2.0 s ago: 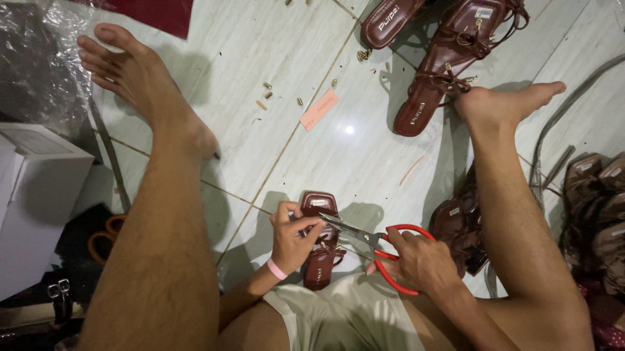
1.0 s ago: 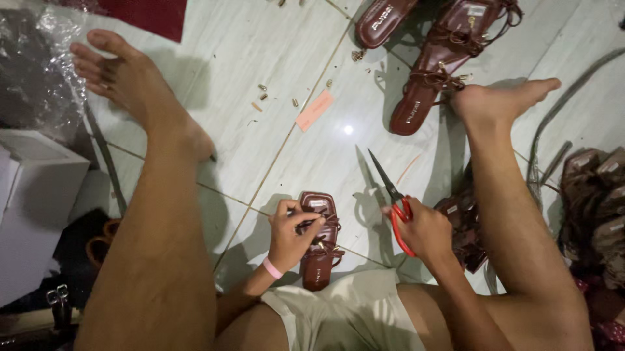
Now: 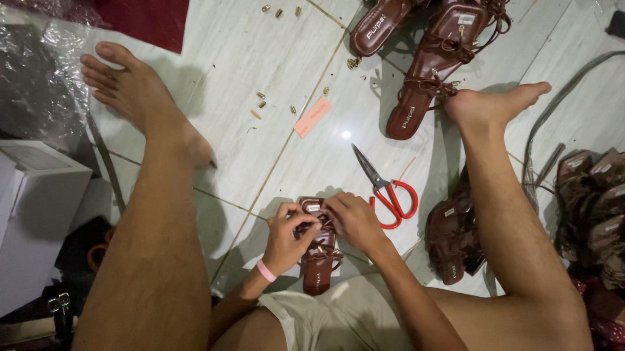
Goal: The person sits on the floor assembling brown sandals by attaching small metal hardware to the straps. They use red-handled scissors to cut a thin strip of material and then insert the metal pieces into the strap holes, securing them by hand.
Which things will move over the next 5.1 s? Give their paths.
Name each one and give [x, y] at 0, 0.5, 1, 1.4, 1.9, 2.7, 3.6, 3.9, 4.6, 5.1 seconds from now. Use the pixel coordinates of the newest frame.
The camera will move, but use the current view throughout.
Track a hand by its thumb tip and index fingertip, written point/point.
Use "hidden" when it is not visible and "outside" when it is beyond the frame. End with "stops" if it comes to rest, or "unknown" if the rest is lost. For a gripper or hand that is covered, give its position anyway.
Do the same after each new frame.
left hand: [318, 227]/[314, 221] [317, 226]/[313, 219] [317, 227]/[314, 220] [312, 224]/[311, 216] [312, 224]/[312, 216] [309, 224]/[311, 219] [312, 221]/[310, 217] [312, 221]/[312, 217] [284, 118]/[287, 111] [265, 154]/[268, 146]
right hand: [326, 212]/[327, 204] [330, 217]/[331, 212] [323, 221]/[324, 217] [322, 222]/[323, 219] [321, 223]/[322, 220] stops

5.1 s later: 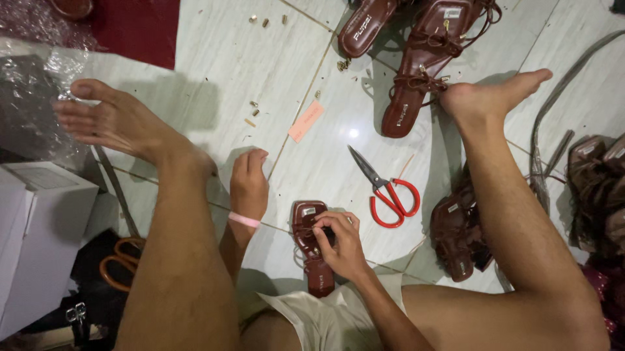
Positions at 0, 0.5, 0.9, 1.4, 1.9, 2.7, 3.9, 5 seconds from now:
left hand: [261, 162]/[263, 154] [302, 227]/[302, 216] [304, 229]/[303, 218] [304, 231]/[301, 224] [300, 232]/[303, 228] [306, 230]/[304, 223] [307, 228]/[304, 223] [310, 229]/[303, 229]

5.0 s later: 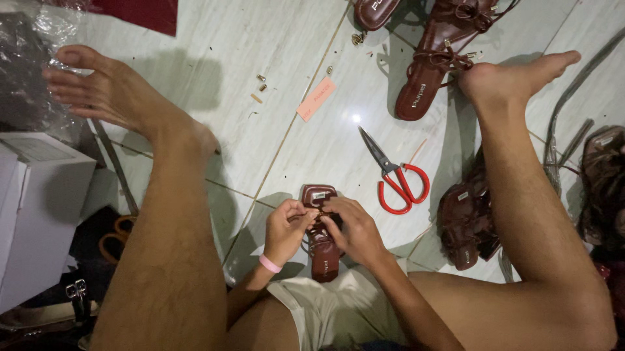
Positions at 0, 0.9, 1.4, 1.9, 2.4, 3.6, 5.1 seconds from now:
left hand: [313, 213]/[306, 213] [312, 211]/[305, 218] [314, 213]/[299, 219] [316, 213]/[301, 221] [314, 214]/[306, 216] [322, 216]/[321, 211] [303, 146]/[302, 139]
right hand: [324, 220]/[327, 212] [326, 217]/[327, 213] [326, 220]/[328, 215] [326, 220]/[329, 215] [326, 223]/[330, 215] [328, 222]/[328, 211] [415, 190]/[421, 184]

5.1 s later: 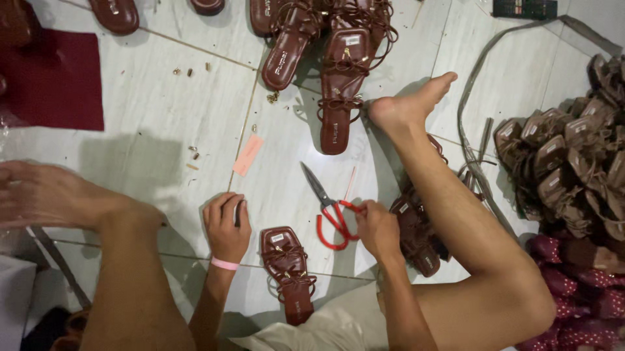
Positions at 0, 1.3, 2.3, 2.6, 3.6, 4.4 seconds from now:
red-handled scissors: [330, 207] [311, 213] stops
brown strappy sandal: [289, 275] [283, 279] [280, 277] stops
left hand: [243, 204]/[240, 197] [280, 259]/[278, 252] stops
right hand: [356, 215]/[360, 207] [295, 241]/[295, 244] [289, 247]/[284, 245] [290, 249]/[285, 246] [289, 251]/[289, 246] [289, 252]/[291, 246]

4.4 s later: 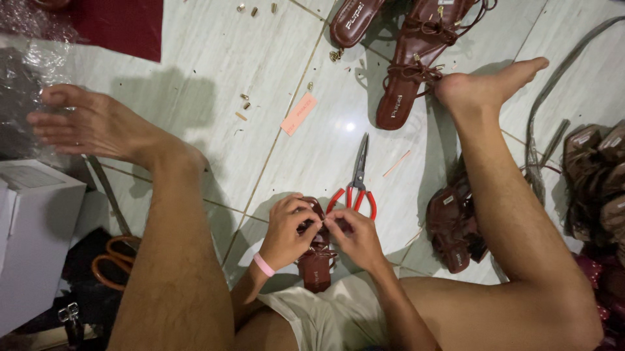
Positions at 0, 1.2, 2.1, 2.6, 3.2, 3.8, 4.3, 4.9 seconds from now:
pink paper tag: [299, 114] [299, 114] [299, 114] [299, 114] [299, 114] [299, 114] [296, 116] [290, 125]
right hand: [328, 223]/[330, 218] [323, 222]/[324, 219] [322, 223]/[323, 220] [323, 229]/[323, 220] [322, 229]/[323, 223] [326, 108]/[325, 91] [317, 97]/[315, 87] [319, 107]/[313, 95]

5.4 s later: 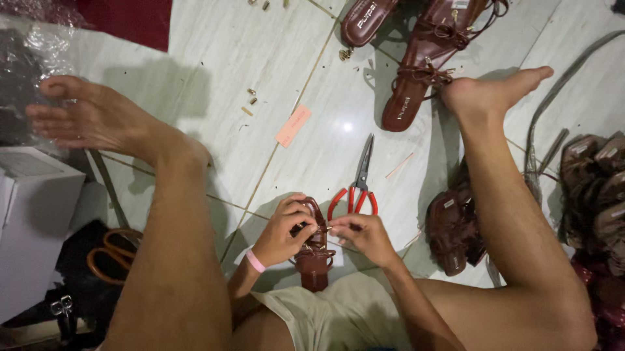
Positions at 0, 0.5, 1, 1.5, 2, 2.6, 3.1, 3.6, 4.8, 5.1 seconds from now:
small gold metal cord tip: [329, 228] [322, 230] [322, 231] [322, 231] [322, 230] [322, 230] [319, 229] stops
right hand: [337, 228]/[332, 224] [327, 229]/[324, 228] [327, 230]/[324, 228] [328, 232]/[326, 226] [326, 229]/[325, 225] [326, 229]/[324, 226] [325, 229]/[323, 226] stops

